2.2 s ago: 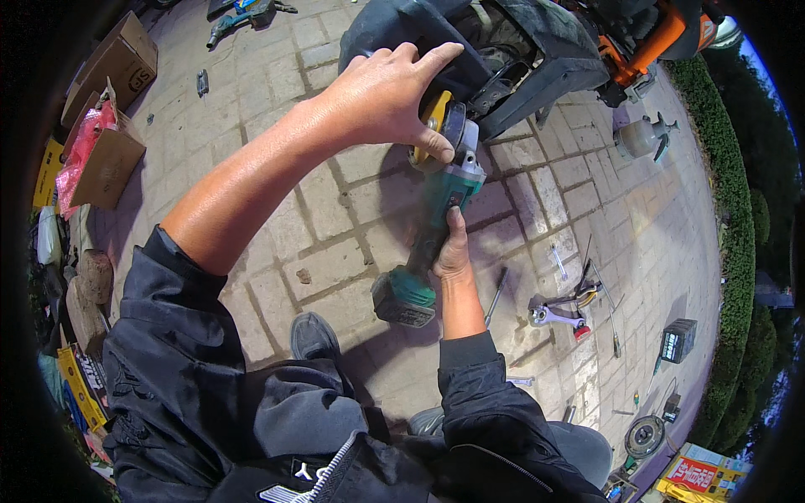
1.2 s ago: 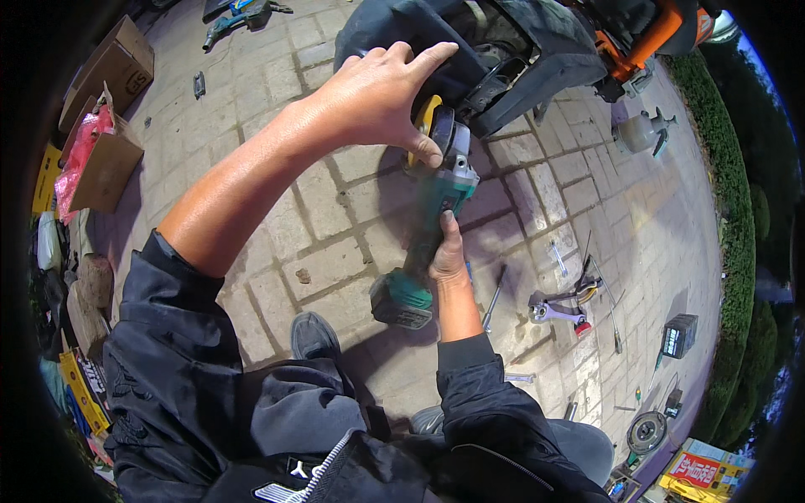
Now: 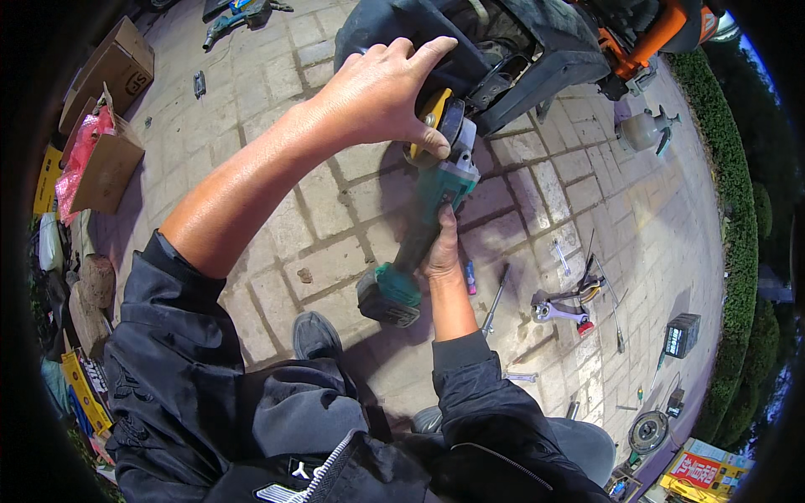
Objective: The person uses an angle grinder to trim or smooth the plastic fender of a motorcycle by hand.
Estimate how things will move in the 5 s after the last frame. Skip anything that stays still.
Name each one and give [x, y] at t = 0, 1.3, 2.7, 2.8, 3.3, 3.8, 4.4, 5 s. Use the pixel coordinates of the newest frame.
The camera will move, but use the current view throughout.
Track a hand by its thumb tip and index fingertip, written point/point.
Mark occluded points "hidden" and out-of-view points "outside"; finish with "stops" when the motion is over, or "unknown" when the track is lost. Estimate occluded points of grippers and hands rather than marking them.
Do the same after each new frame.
teal cordless angle grinder with yellow disc: [431, 207] [432, 206] [430, 208] [428, 208] [432, 207] [426, 208] [495, 245] [526, 272]
dark grey plastic motorcycle fender: [402, 21] [402, 21] [402, 19] [402, 19] [401, 20] [401, 20] [417, 17] [426, 24]
left hand: [430, 147]/[450, 38] [427, 143]/[453, 38] [433, 137]/[450, 39] [434, 137]/[448, 38] [428, 140]/[449, 35] [429, 142]/[447, 34] [410, 101]/[442, 47] [416, 83]/[438, 66]
right hand: [451, 206]/[416, 201] [453, 203]/[419, 198] [450, 207]/[414, 197] [448, 208]/[413, 197] [452, 206]/[417, 195] [443, 206]/[411, 201] [516, 258]/[471, 237] [547, 259]/[522, 257]

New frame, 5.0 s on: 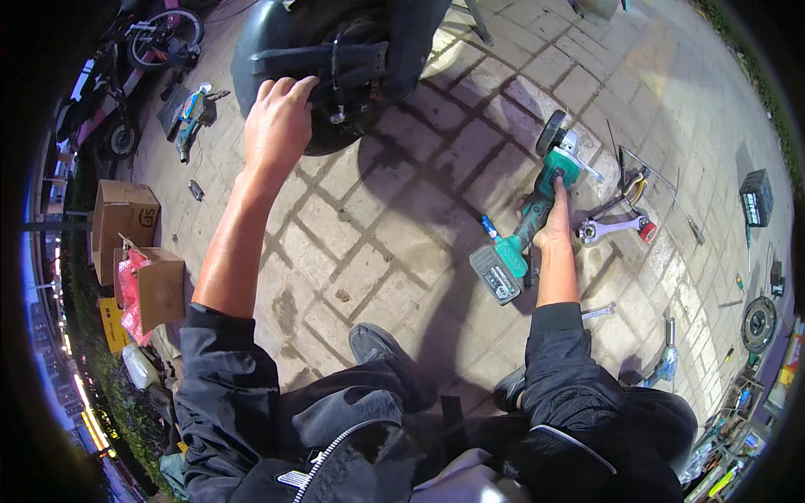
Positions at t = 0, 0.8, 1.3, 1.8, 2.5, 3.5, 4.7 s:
teal cordless angle grinder with yellow disc: [540, 201] [536, 195] [539, 197] [544, 192] [515, 188] [492, 211] [492, 211]
left hand: [306, 104]/[313, 79] [302, 110]/[312, 92] [309, 111]/[317, 89] [304, 113]/[315, 92] [304, 112]/[308, 93] stops
right hand: [561, 177]/[537, 186] [549, 174]/[531, 181] [547, 179]/[534, 188] [524, 186]/[537, 186] [520, 175]/[525, 190] [354, 73]/[351, 57] [360, 67]/[349, 54]

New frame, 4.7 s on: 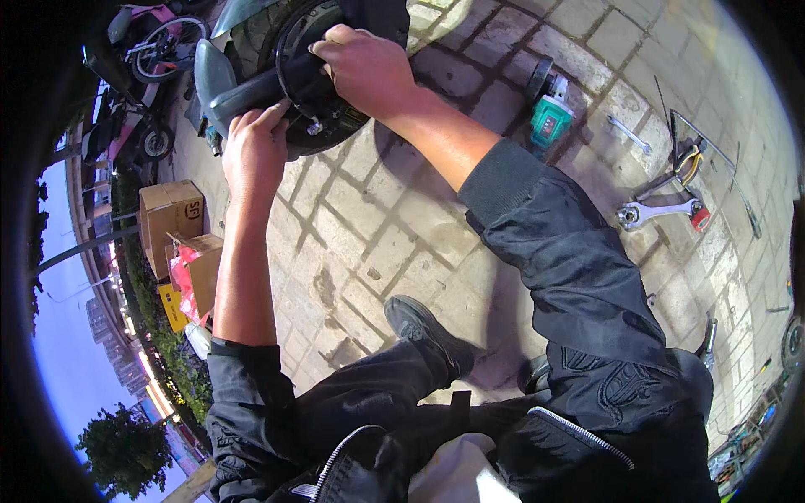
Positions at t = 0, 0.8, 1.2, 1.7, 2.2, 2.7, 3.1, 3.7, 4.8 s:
right hand: [330, 63]/[315, 52] [334, 63]/[328, 64] [335, 67]/[322, 56] [340, 59]/[322, 49] [341, 47]/[341, 44] [343, 47]/[342, 43] [343, 48]/[340, 49] [351, 52]/[347, 53] [354, 56]/[348, 59]

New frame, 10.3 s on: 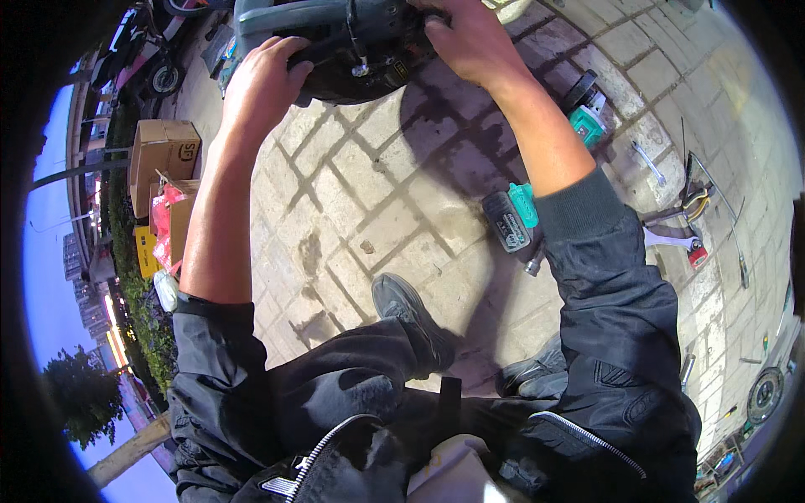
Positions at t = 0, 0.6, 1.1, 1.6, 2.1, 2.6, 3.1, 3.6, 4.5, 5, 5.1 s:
teal cordless angle grinder with yellow disc: [526, 201] [526, 201] [526, 201] [526, 201] [526, 201] [572, 160] [573, 159] [560, 173] [490, 164] [492, 151] [493, 147]
dark grey plastic motorcycle fender: [277, 19] outside [280, 19] [257, 27] [282, 3] [291, 2] [268, 15] [272, 16] stops
left hand: [308, 62]/[301, 42] [343, 44]/[308, 29] [321, 75]/[294, 60] [289, 75]/[264, 61] [313, 47]/[307, 25] [313, 57]/[317, 30] [294, 87]/[290, 66] [352, 138]/[360, 149] [318, 65]/[304, 29] [324, 60]/[316, 28] [318, 56]/[318, 32]
right hand: [435, 18]/[413, 1] [430, 57]/[426, 38] [446, 83]/[436, 63] [438, 92]/[435, 70] [447, 100]/[447, 77] [586, 132]/[607, 126] [543, 161]/[557, 162] [537, 175]/[533, 182] [443, 197]/[471, 167] [449, 180]/[477, 161] [450, 178]/[479, 158]

